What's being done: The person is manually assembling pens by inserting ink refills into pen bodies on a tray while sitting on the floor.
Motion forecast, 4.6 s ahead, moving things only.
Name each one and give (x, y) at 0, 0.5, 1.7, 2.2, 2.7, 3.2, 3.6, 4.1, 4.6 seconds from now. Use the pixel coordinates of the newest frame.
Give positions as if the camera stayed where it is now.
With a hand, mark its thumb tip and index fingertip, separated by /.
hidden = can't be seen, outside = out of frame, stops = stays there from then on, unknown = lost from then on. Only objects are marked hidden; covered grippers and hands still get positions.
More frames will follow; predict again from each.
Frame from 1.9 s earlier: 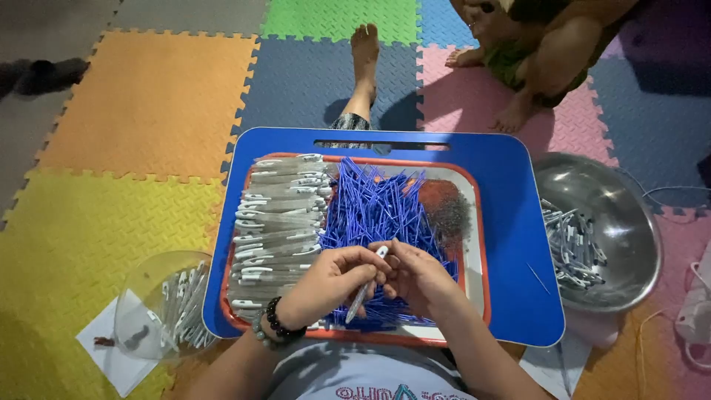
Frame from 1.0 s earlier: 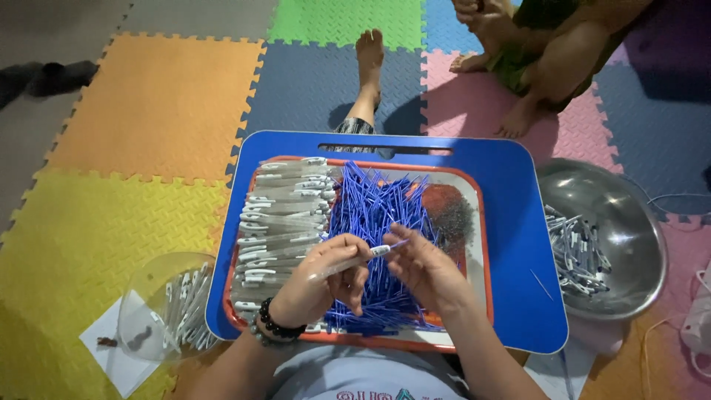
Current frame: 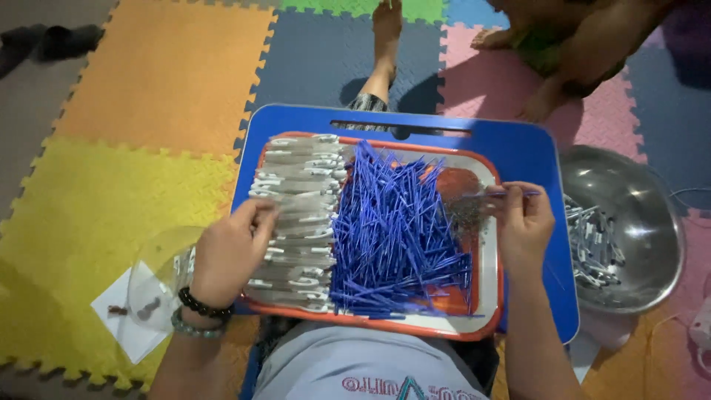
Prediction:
thin blue refill: (505, 194) (525, 182) (451, 311) (451, 311) (451, 311) (451, 311) hidden hidden hidden
bunch of clear pen barrels with white clips: hidden hidden hidden (586, 227) (607, 232) (620, 194) (428, 257) (410, 261) (415, 294)
left hand: (276, 218)/(272, 211) (277, 241)/(271, 226) (418, 295)/(432, 255) (416, 298)/(434, 251) (382, 210)/(375, 168) (367, 208)/(367, 179) (369, 248)/(382, 211) (351, 236)/(365, 207) (359, 256)/(372, 242)
right hand: (518, 184)/(509, 188) (523, 181)/(510, 185) (554, 242)/(580, 236) (559, 246)/(564, 246) (596, 255)/(606, 254) (591, 221)/(607, 233) (427, 279)/(408, 244) (402, 279)/(408, 238) (435, 237)/(437, 227)

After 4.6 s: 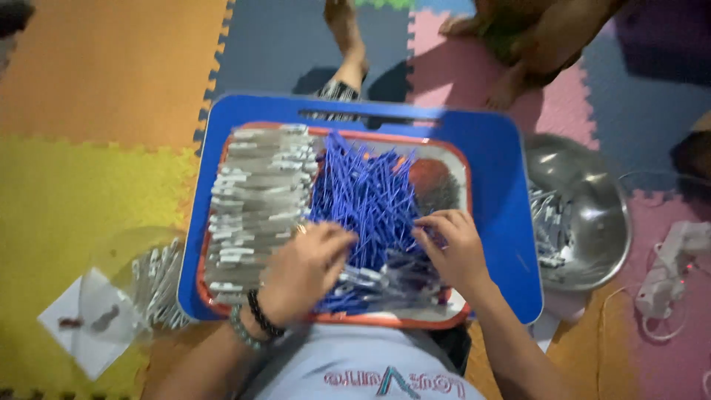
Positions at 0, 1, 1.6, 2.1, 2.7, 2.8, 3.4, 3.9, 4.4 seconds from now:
clear pen barrel with white clip: hidden hidden (381, 277) (360, 239) (371, 254) (373, 253) (376, 250) (377, 238) (372, 239)
thin blue refill: hidden hidden hidden (445, 247) (429, 226) (430, 225) (435, 220) (436, 231) (426, 231)
left hand: (342, 255)/(355, 240) (360, 255)/(365, 240) (365, 247)/(380, 249) (360, 241)/(366, 223) (373, 259)/(382, 233) (374, 259)/(383, 233) (376, 260)/(384, 233) (380, 246)/(379, 216) (372, 243)/(374, 214)
right hand: (415, 233)/(417, 223) (449, 228)/(445, 222) (391, 274)/(385, 262) (427, 244)/(414, 245) (414, 235)/(407, 230) (413, 236)/(405, 230) (410, 235)/(410, 227) (398, 235)/(406, 231) (384, 230)/(394, 228)

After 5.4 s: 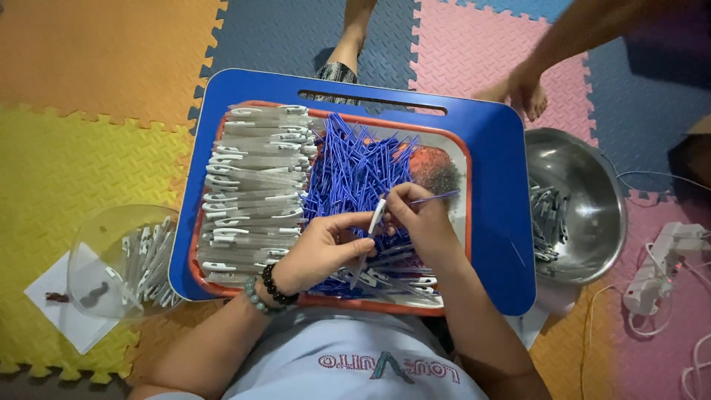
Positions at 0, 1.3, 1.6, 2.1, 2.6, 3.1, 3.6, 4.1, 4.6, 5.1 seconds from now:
clear pen barrel with white clip: (367, 241) (333, 258) (328, 250) (332, 274) (330, 274) (266, 176) (230, 185) hidden hidden hidden
thin blue refill: (427, 200) (423, 181) (401, 197) (367, 221) (363, 230) (461, 178) (476, 186) (478, 190) (501, 196) (438, 218)
clear pen barrel with white clip: hidden hidden hidden hidden hidden hidden hidden (436, 244) (434, 230) (357, 233)
left hand: (370, 245)/(374, 216) (339, 247)/(347, 204) (334, 230)/(347, 216) (342, 253)/(357, 246) (341, 254)/(355, 250) (272, 187)/(271, 153) (291, 203)/(302, 189) (419, 242)/(421, 248) (413, 235)/(423, 231) (359, 236)/(366, 207)
right hand: (390, 193)/(386, 199) (386, 185)/(388, 184) (388, 195)/(384, 175) (377, 204)/(362, 210) (370, 220)/(365, 221) (432, 192)/(436, 185) (446, 195)/(451, 187) (454, 193)/(455, 188) (490, 196)/(490, 193) (402, 221)/(407, 218)

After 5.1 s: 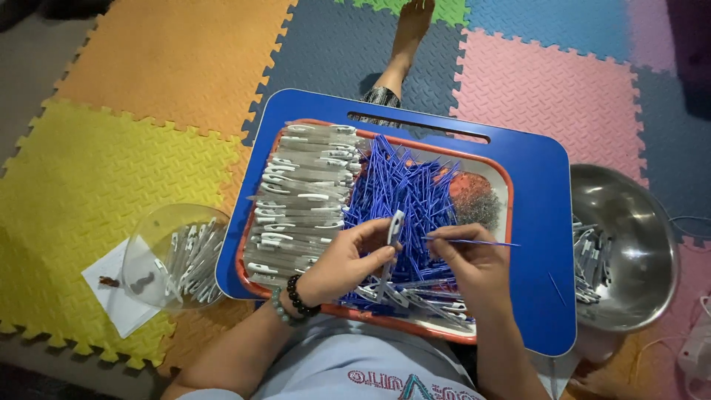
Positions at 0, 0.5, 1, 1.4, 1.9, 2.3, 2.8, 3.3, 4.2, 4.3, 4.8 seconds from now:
thin blue refill: (474, 242) (455, 247) (447, 254) (444, 257) (440, 234) (445, 222) (451, 208) (438, 220) (416, 238) (416, 237) (525, 209)
clear pen barrel with white clip: (391, 249) (393, 258) (395, 257) (396, 256) (387, 248) (396, 274) (385, 286) (382, 275) (373, 291) (374, 292) (282, 175)
left hand: (394, 252)/(402, 224) (395, 256)/(399, 224) (400, 257)/(400, 225) (402, 257)/(399, 224) (390, 247)/(388, 218) (397, 276)/(404, 244) (386, 289)/(400, 261) (386, 265)/(398, 242) (386, 270)/(396, 266) (388, 272)/(397, 268) (293, 183)/(286, 185)
right hand: (437, 242)/(443, 239) (416, 247)/(423, 241) (403, 247)/(414, 246) (403, 245)/(415, 247) (414, 238)/(427, 217) (418, 228)/(415, 232) (463, 198)/(452, 201) (424, 225)/(403, 223) (426, 227)/(419, 225) (427, 228)/(422, 225) (518, 210)/(520, 208)

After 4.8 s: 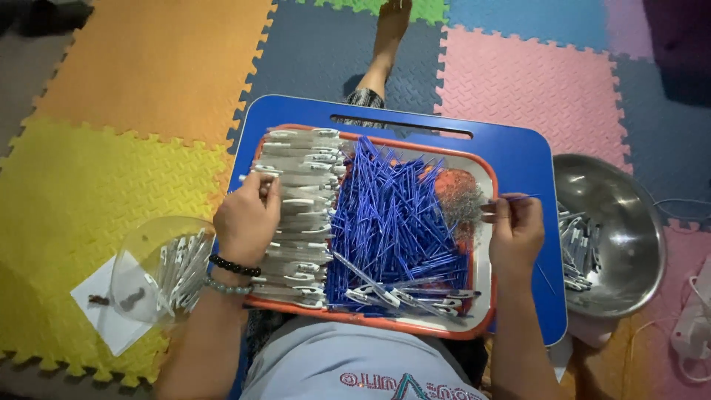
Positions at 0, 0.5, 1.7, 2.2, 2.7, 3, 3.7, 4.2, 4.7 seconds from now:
thin blue refill: (511, 199) (517, 209) (480, 246) (448, 239) (444, 252) (441, 266) (446, 239) hidden hidden
clear pen barrel with white clip: hidden hidden hidden (390, 264) (390, 263) (389, 262) (377, 251) (387, 271) (372, 283)
left hand: (276, 186)/(269, 188) (249, 170)/(241, 155) (379, 274)/(376, 278) (391, 264)/(394, 240) (390, 264)/(391, 241) (392, 263)/(389, 242) (378, 252)/(379, 231) (388, 276)/(399, 256) (375, 283)/(388, 256)
right hand: (504, 200)/(505, 198) (514, 209)/(513, 207) (494, 235)/(468, 251) (418, 244)/(420, 240) (401, 251)/(413, 251) (395, 252)/(411, 260) (409, 245)/(425, 216) (408, 229)/(408, 232) (452, 199)/(443, 199)

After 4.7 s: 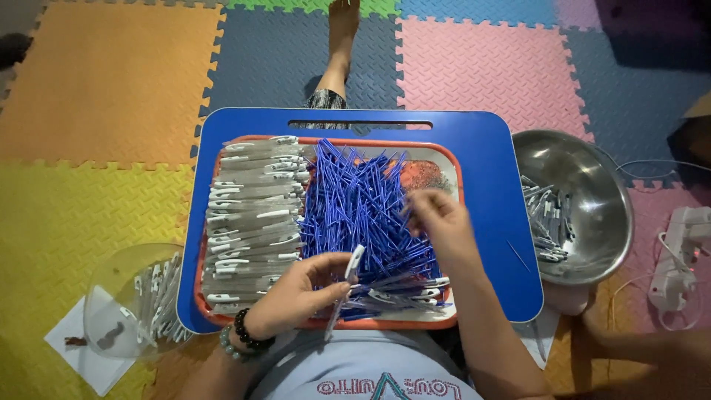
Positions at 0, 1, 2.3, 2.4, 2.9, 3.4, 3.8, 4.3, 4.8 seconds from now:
thin blue refill: hidden (381, 231) (475, 190) (475, 191) (484, 193) (471, 199) (465, 207) (406, 247) (395, 253)
clear pen barrel with white clip: (344, 291) (336, 287) (233, 178) (236, 178) hidden hidden hidden hidden hidden
clear pen barrel with white clip: hidden hidden hidden hidden hidden hidden (381, 284) (348, 270) (349, 272)
left hand: (346, 291)/(359, 262) (345, 261)/(355, 260) (245, 191)/(235, 191) (248, 190)/(239, 193) (336, 244)/(340, 241) (373, 299)/(377, 280) (370, 289)/(373, 283) (342, 238)/(348, 229) (345, 238)/(345, 235)
right hand: (414, 198)/(406, 198) (398, 217)/(378, 214) (463, 196)/(463, 196) (465, 194)/(464, 190) (475, 192)/(471, 191) (469, 202)/(458, 203) (441, 217)/(445, 210) (369, 256)/(373, 251) (355, 259)/(360, 254)

